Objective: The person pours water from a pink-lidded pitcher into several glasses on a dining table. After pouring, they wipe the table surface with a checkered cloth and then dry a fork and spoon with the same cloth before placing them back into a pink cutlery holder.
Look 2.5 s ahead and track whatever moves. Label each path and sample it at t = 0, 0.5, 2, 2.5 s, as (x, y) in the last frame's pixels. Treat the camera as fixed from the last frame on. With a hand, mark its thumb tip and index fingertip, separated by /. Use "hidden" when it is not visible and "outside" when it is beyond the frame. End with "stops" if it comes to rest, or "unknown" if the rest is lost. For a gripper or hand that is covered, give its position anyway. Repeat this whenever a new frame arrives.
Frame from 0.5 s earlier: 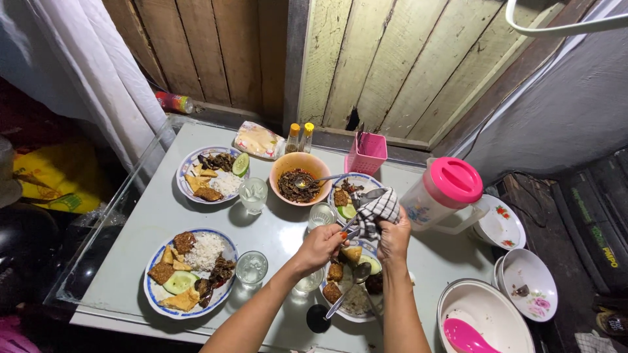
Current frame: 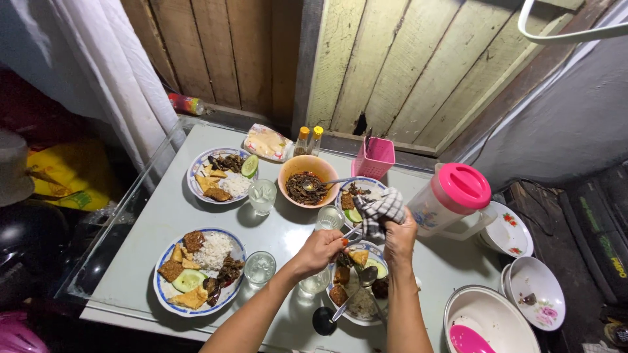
black-and-white checkered cloth: (381, 210) (372, 217) (440, 261) hidden
metal fork and spoon pair: (352, 232) (340, 232) (406, 250) (406, 241)
left hand: (344, 240)/(345, 252) (332, 241)/(331, 247) (390, 262)/(390, 270) (389, 251)/(397, 259)
right hand: (375, 218)/(384, 203) (362, 223)/(371, 207) (438, 275)/(452, 260) (421, 241)/(418, 235)

